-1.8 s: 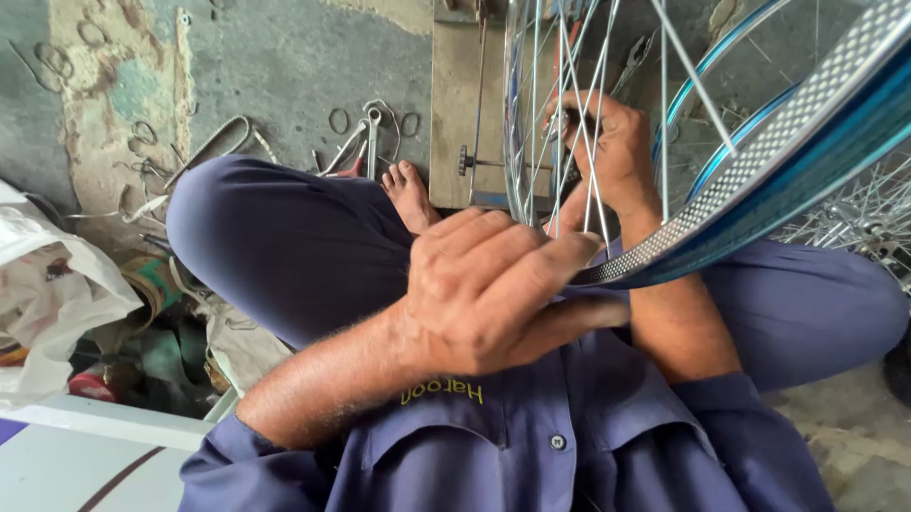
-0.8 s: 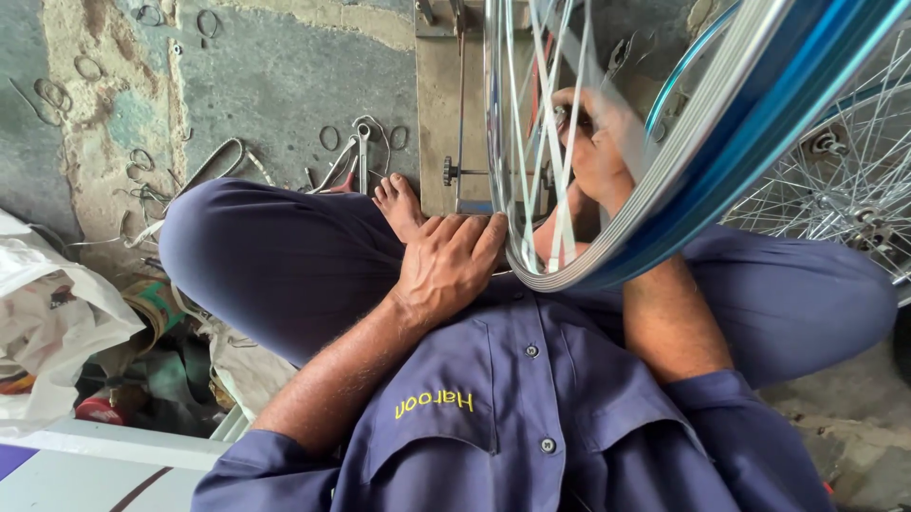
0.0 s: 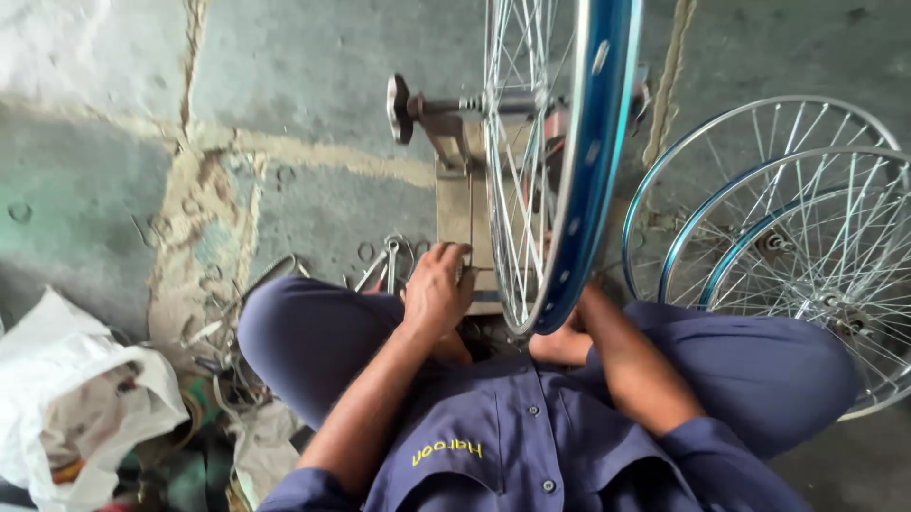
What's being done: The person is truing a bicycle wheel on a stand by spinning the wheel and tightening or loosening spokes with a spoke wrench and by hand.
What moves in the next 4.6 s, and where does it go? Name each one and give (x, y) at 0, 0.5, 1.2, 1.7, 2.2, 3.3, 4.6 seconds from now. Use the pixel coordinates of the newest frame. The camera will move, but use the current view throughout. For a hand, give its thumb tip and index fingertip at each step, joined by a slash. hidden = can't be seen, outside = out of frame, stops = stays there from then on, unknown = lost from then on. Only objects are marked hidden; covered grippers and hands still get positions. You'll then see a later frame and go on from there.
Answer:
blue-rimmed spoked bicycle wheel: (548, 107) (548, 107) (548, 107) (523, 135) (471, 130) (549, 124) (545, 116)
left hand: (470, 276)/(464, 252) (463, 228)/(466, 247) (441, 208)/(445, 198) (473, 212)/(470, 144) (446, 272)/(448, 281) (581, 327)/(534, 265) (433, 70)/(424, 78)
right hand: (541, 248)/(534, 237) (547, 248)/(546, 243) (498, 298)/(521, 231) (487, 301)/(516, 234) (484, 299)/(510, 237) (537, 257)/(536, 213) (579, 89)/(610, 82)

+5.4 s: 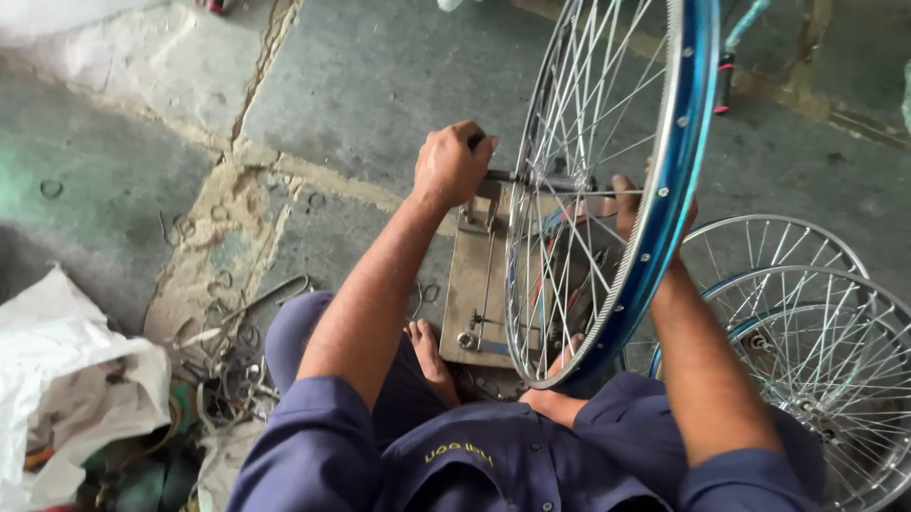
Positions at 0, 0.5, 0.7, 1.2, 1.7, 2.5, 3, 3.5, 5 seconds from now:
blue-rimmed spoked bicycle wheel: (591, 182) (591, 182) (591, 182) (591, 182) (591, 182) (619, 203) (613, 200) (617, 208) (621, 208)
truing stand clamp knob: hidden hidden hidden (663, 179) (670, 205) (658, 211) (649, 201) (646, 202) (652, 188)
left hand: (493, 139)/(481, 143) (491, 145)/(481, 148) (494, 148)/(483, 149) (498, 145)/(486, 146) (530, 126)/(505, 102) (686, 136)/(673, 68) (677, 129)/(660, 53) (676, 132)/(659, 48) (660, 165)/(654, 78)
right hand: (615, 163)/(640, 165) (628, 170)/(643, 161) (616, 184)/(636, 166) (620, 179)/(642, 152) (652, 189)/(642, 173) (657, 205)/(641, 172) (647, 194)/(636, 165) (697, 157)/(649, 154) (744, 150)/(713, 145)

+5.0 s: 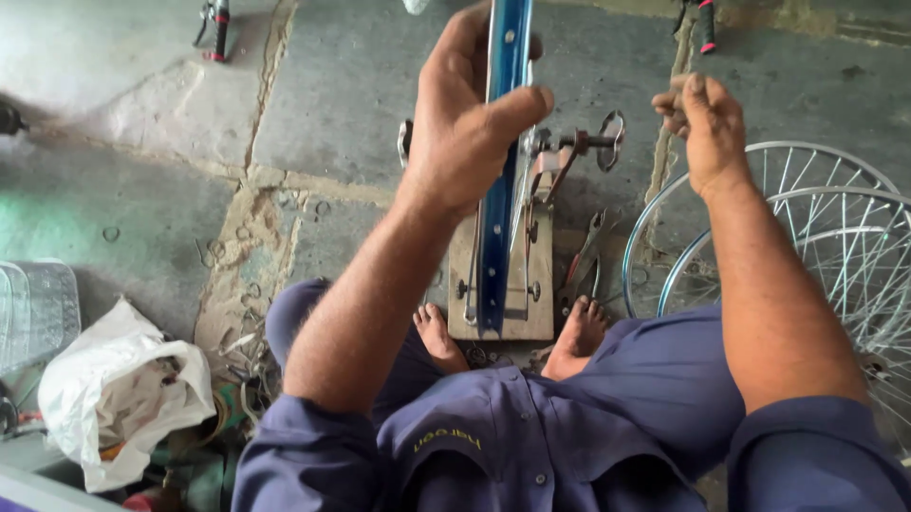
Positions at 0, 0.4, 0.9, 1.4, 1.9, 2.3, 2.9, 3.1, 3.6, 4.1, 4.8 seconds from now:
blue-rimmed spoked bicycle wheel: (505, 145) (446, 149) (257, 154) (163, 157) (202, 228) (209, 267) (201, 280) (200, 277) (214, 269) stops
blue-rimmed spoked bicycle wheel: (847, 320) (847, 320) (847, 320) (847, 320) (847, 320) (847, 320) (760, 338) (745, 340) (722, 336) (642, 323) (436, 146)
left hand: (538, 97)/(519, 18) (396, 127)/(383, 24) unknown
right hand: (695, 81)/(671, 85) (683, 86)/(672, 81) (695, 102)/(698, 91) (813, 226)/(825, 216) (817, 374)/(838, 376) (756, 405)/(763, 406) (756, 333)/(848, 371) (760, 331)/(841, 363) unknown

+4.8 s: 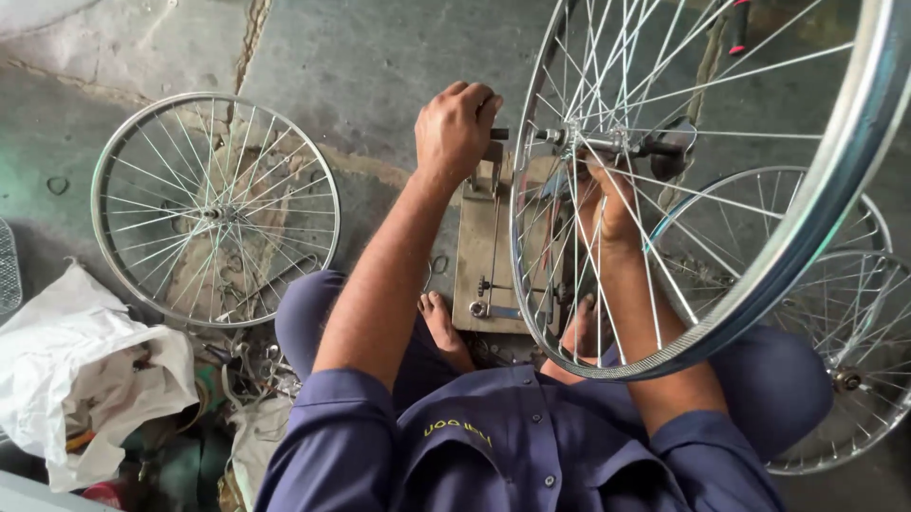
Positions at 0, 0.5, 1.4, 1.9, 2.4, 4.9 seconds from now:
blue-rimmed spoked bicycle wheel: (626, 142) (596, 143) (590, 150) (583, 154) (593, 157) hidden
left hand: (496, 96)/(488, 98) (497, 97)/(487, 101) (556, 155)/(551, 98) (552, 138)/(542, 90) (562, 120)/(549, 115) unknown
right hand: (595, 160)/(589, 146) (566, 159)/(572, 144) (552, 163)/(547, 157) (584, 217)/(589, 186) (552, 289)/(552, 270) (551, 296)/(545, 263)

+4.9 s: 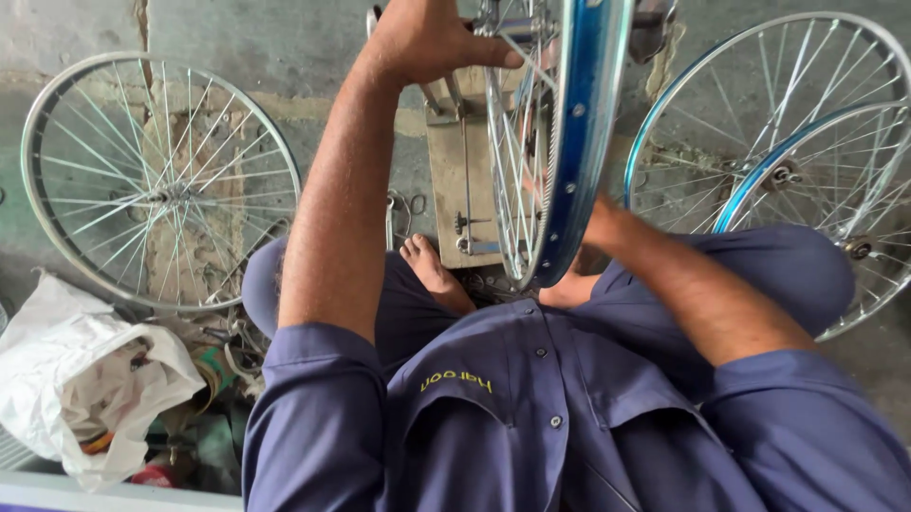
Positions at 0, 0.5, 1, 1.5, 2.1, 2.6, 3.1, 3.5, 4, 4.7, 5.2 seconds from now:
right hand: (534, 233)/(523, 200) (533, 256)/(518, 214) (529, 239)/(515, 204) (557, 200)/(558, 164) (693, 2)/outside (681, 9)/(644, 16) (675, 16)/(641, 14) (623, 66)/(654, 11) (587, 20)/outside outside unknown

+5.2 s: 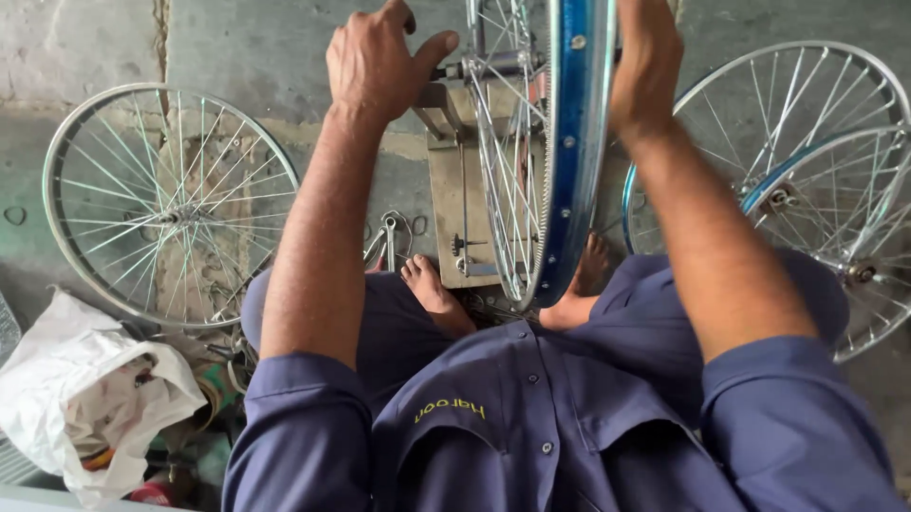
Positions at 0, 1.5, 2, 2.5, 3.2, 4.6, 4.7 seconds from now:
blue-rimmed spoked bicycle wheel: (538, 71) (538, 71) (538, 71) (538, 71) (538, 71) (518, 69) (523, 67)
left hand: (453, 43)/(404, 29) (432, 49)/(397, 41) unknown

